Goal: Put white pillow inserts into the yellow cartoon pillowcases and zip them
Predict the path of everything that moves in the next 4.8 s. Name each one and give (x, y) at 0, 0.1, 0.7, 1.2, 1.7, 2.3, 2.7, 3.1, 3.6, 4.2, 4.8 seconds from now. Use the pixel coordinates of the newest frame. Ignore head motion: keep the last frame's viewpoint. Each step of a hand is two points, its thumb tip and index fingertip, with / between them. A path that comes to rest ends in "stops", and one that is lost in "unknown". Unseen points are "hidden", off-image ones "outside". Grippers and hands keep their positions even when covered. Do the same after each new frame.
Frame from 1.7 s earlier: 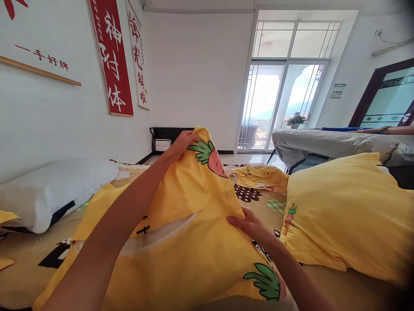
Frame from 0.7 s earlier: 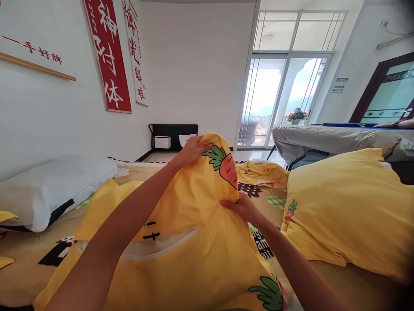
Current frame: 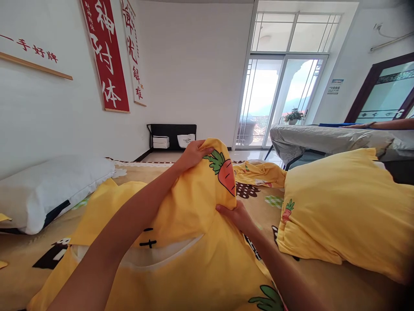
pillow in yellow cartoon pillowcase: (178, 246) (177, 246) (180, 246) (179, 247) (179, 246) (170, 233) (171, 231) (174, 235) (169, 244) (157, 238) (154, 242)
left hand: (217, 148)/(214, 150) (215, 147)/(211, 150) (223, 149)/(221, 151) (218, 149)/(216, 153) (222, 143)/(217, 149) (192, 131)/(190, 138) unknown
right hand: (216, 206)/(213, 204) (220, 203)/(217, 207) (213, 191)/(210, 176) (217, 191)/(214, 184) (219, 220)/(215, 211) (222, 197)/(220, 195) (245, 233)/(242, 237) unknown

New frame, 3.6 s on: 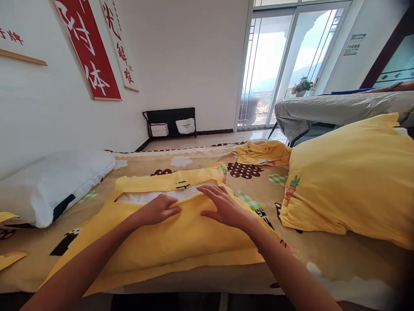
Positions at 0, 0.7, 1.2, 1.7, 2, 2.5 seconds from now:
pillow in yellow cartoon pillowcase: (171, 229) (161, 223) (159, 227) (152, 226) stops
left hand: (182, 209)/(167, 213) (238, 256)/(233, 261) (245, 254)/(245, 252) (236, 240)/(244, 233) (215, 214)/(225, 200) unknown
right hand: (204, 210)/(201, 193) (248, 275)/(249, 282) (262, 273)/(266, 288) (253, 252)/(255, 261) (240, 233)/(242, 241) (250, 259)/(250, 265)

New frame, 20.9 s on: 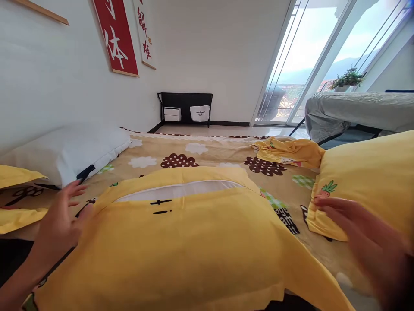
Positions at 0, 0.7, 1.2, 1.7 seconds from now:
pillow in yellow cartoon pillowcase: (178, 238) (187, 242) (190, 242) (183, 245)
left hand: (103, 203)/(98, 183) (152, 217)/(155, 201) (167, 212)/(161, 212) (239, 201)/(239, 197)
right hand: (299, 201)/(289, 194) (233, 213)/(224, 202) (232, 189)/(227, 176) (244, 164)/(239, 162)

